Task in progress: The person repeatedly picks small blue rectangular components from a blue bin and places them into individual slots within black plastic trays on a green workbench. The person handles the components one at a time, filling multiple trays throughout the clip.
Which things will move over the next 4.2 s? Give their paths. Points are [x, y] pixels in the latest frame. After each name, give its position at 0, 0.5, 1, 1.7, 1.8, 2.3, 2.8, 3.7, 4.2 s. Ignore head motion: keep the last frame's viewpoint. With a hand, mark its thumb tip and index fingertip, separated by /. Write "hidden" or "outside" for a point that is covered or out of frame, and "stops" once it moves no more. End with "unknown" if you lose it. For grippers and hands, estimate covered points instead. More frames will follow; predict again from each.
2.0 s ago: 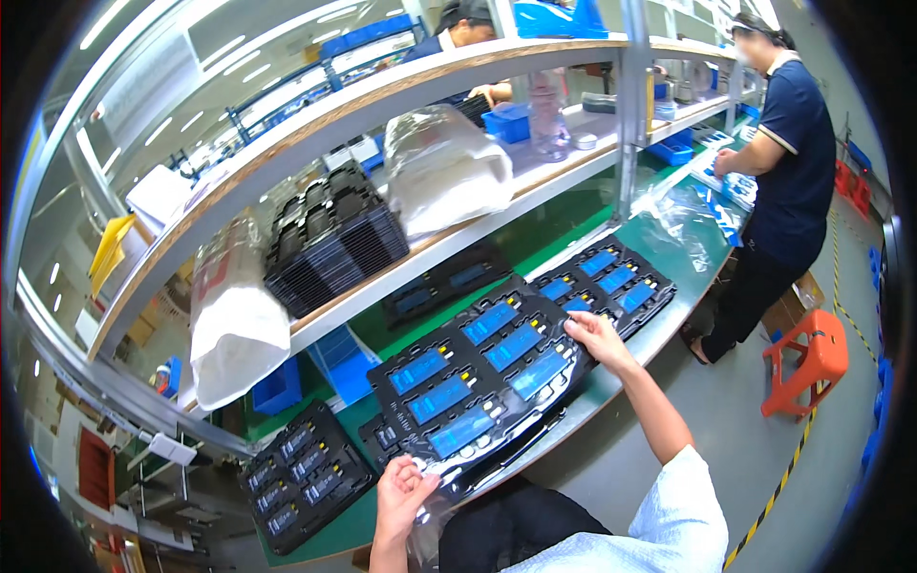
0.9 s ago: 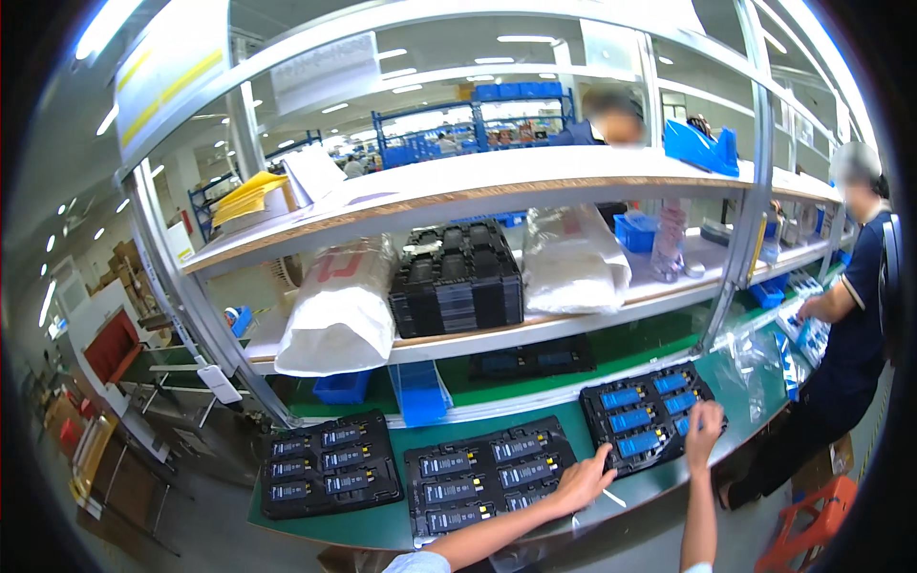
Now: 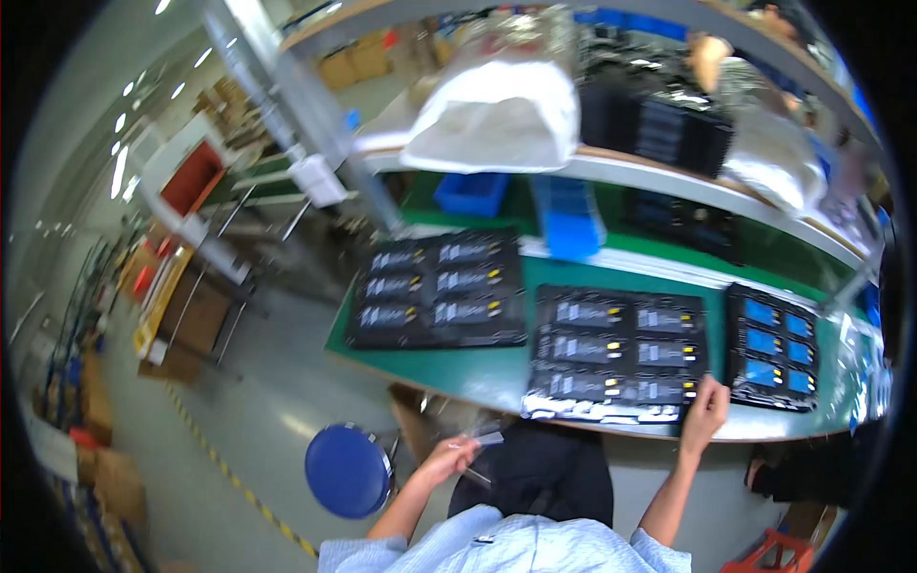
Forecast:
clear plastic backing sheet: [476, 451] [460, 426] [460, 426] [460, 426] [460, 426] [460, 426] [460, 426] hidden hidden
clear sheet carrying blue films: hidden hidden hidden [555, 203] [559, 199] [588, 213] [621, 242] [611, 276] [495, 436]
blue protective film piece: hidden hidden hidden hidden hidden hidden hidden [608, 299] [676, 311]
left hand: [468, 447]/[473, 450] [427, 431]/[432, 426] [416, 399]/[426, 401] [519, 346]/[530, 327] [541, 282]/[546, 258] [560, 246]/[546, 223] [608, 268]/[605, 233] [593, 302]/[590, 281] [530, 366]/[541, 377]
right hand: [707, 383]/[704, 385] [708, 379]/[704, 387] [658, 339]/[663, 338] [562, 220]/[574, 211] [571, 214]/[587, 205] [609, 215]/[617, 224] [632, 262]/[636, 263] [628, 311]/[629, 311] [691, 316]/[686, 326]

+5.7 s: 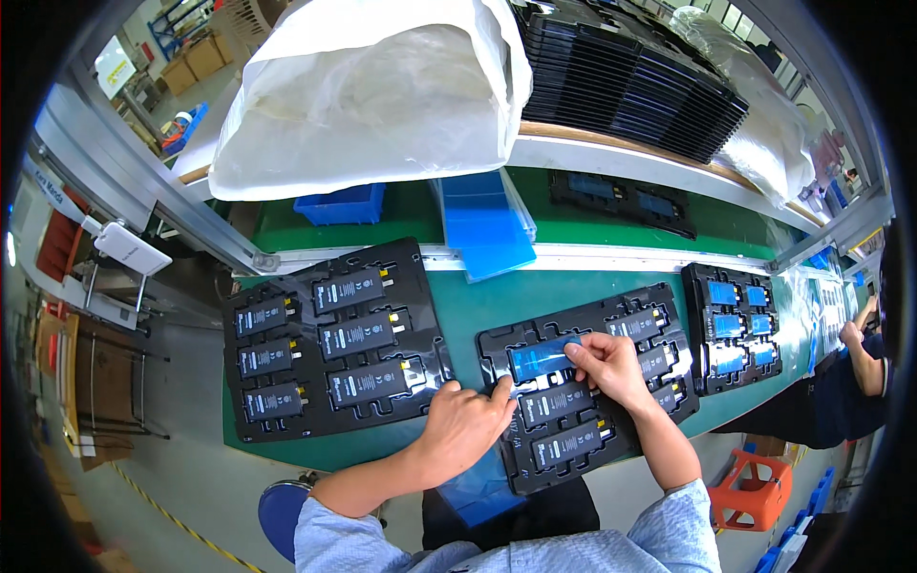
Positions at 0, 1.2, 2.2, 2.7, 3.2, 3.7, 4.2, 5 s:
clear sheet carrying blue films: [480, 490] [480, 485] [527, 400] [523, 402] [516, 411] [478, 495] [469, 494] [466, 494]
blue protective film piece: hidden hidden [529, 376] [530, 368] [534, 377] [557, 397] stops
left hand: [511, 406]/[505, 384] [502, 405]/[511, 377] [495, 389]/[500, 339] [512, 373]/[510, 373] [518, 380]/[494, 396] [513, 445]/[512, 431] [511, 441]/[515, 426] [512, 441]/[516, 423]
right hand: [568, 349]/[569, 357] [562, 351]/[565, 355] [576, 403]/[560, 366] [558, 389]/[564, 373] [569, 374]/[559, 367] [589, 380]/[586, 386] [581, 392]/[580, 393] [579, 393]/[576, 391]

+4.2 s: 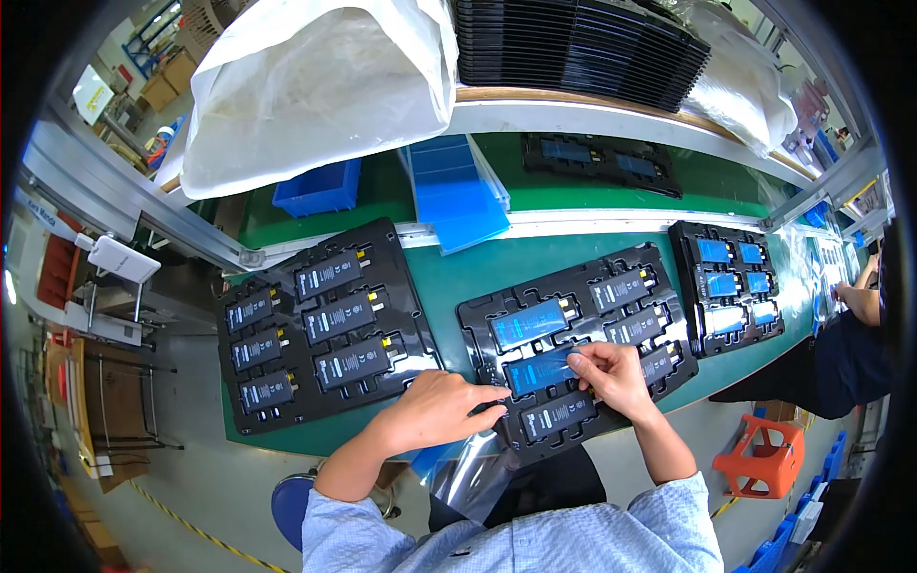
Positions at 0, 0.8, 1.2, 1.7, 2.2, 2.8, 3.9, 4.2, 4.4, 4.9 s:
clear sheet carrying blue films: [461, 470] [458, 470] [472, 462] [463, 478] [514, 512] [538, 490] [503, 499] [503, 498] [503, 497] [499, 483]
blue protective film piece: hidden hidden hidden hidden [517, 493] [538, 480] [555, 408] stops
left hand: [500, 413]/[504, 398] [501, 413]/[505, 395] [504, 407]/[512, 387] [493, 418]/[506, 397] [513, 499]/[519, 464] [518, 484]/[518, 482] [524, 450]/[518, 432] [525, 450]/[518, 432] [525, 450]/[518, 433] [521, 451]/[528, 429]
right hand: [571, 360]/[570, 361] [569, 361]/[567, 360] [565, 362]/[565, 358] [573, 370]/[588, 358] [546, 500]/[544, 480] [568, 483]/[563, 474] [582, 392]/[583, 397] stops

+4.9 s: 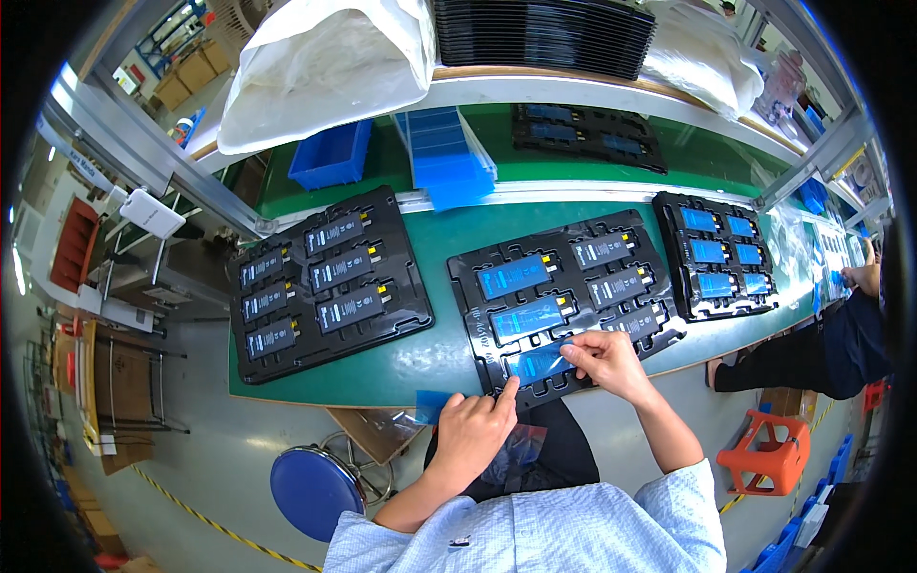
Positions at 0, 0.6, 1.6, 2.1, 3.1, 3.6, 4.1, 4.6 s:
clear sheet carrying blue films: [487, 438] [486, 441] [560, 442] [534, 446] [568, 427] [570, 426] [569, 429] [576, 421]
blue protective film piece: [540, 362] [539, 363] [504, 344] stops
blue protective film piece: hidden hidden [565, 426] [633, 318] [604, 330] [603, 330] [598, 332] [607, 330]
left hand: [509, 406]/[515, 383] [503, 410]/[509, 385] [540, 435]/[533, 402] [532, 407]/[542, 383] [570, 372]/[570, 348] [569, 371]/[569, 348] [567, 373]/[575, 348] [573, 405]/[590, 370]
right hand: [565, 352]/[568, 353] [579, 362]/[594, 350] [589, 426]/[586, 418] [654, 315]/[647, 316] [623, 324]/[620, 331] [623, 325]/[620, 331] [618, 327]/[620, 329] [614, 400]/[620, 376]

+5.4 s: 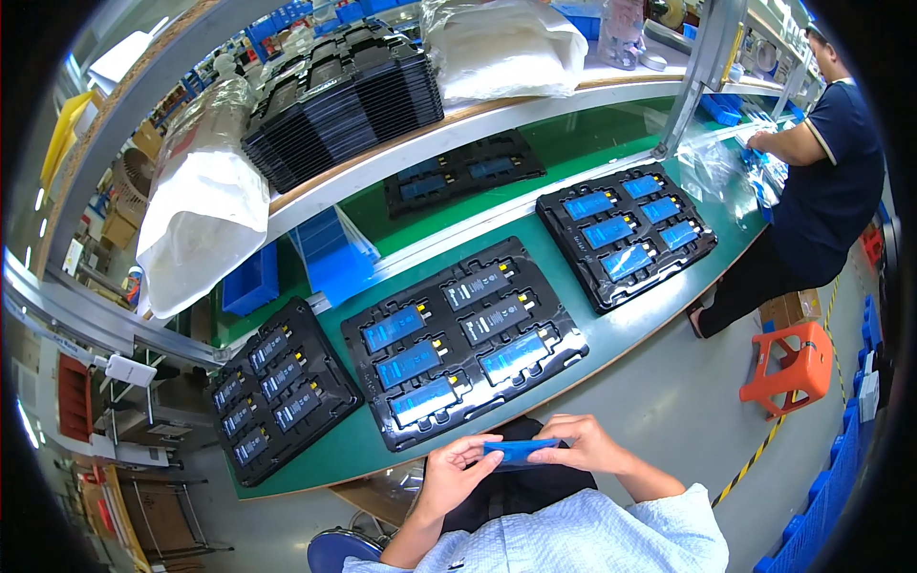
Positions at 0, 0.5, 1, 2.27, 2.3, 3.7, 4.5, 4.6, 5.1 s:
clear sheet carrying blue films: [519, 456] [516, 450] [489, 436] hidden hidden [481, 418] [512, 477] [514, 489] [510, 488]
blue protective film piece: [520, 450] [518, 429] [496, 319] stops
blue protective film piece: hidden hidden hidden hidden hidden [482, 402] [515, 471] [517, 485] [512, 481]
left hand: [498, 457]/[498, 437] [490, 441]/[485, 452] [477, 371]/[470, 353] [480, 374]/[476, 345] [480, 375]/[476, 346] [494, 445]/[493, 419] [516, 478]/[513, 448] [521, 487]/[525, 460] [511, 479]/[508, 474]
right hand: [535, 459]/[534, 446] [549, 422]/[549, 418] [517, 304]/[523, 315] [514, 311]/[522, 315] [513, 312]/[522, 315] [532, 446]/[523, 449] [526, 472]/[519, 473] [529, 483]/[522, 489] [524, 482]/[516, 467]

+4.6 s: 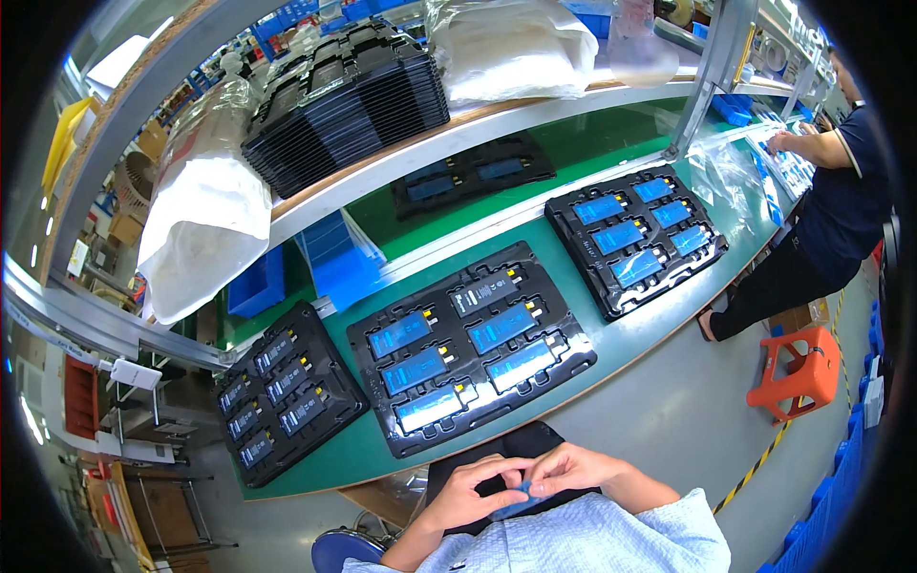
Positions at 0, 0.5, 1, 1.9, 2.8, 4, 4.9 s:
clear sheet carrying blue films: [519, 497] [515, 496] [519, 483] [430, 432] [421, 449] [417, 448] [413, 484]
blue protective film piece: [521, 493] [517, 488] [522, 474] [519, 293] [490, 299] [486, 298] [481, 287]
left hand: [525, 495]/[530, 468] [516, 487]/[513, 482] [519, 482]/[509, 476] [435, 369]/[438, 351] [458, 351]/[454, 322] [463, 352]/[468, 316] [399, 432]/[377, 413]
right hand: [534, 491]/[527, 497] [528, 491]/[521, 475] [532, 479]/[523, 476] [545, 275]/[545, 283] [511, 283]/[515, 289] [512, 280]/[525, 277] [547, 274]/[560, 281]

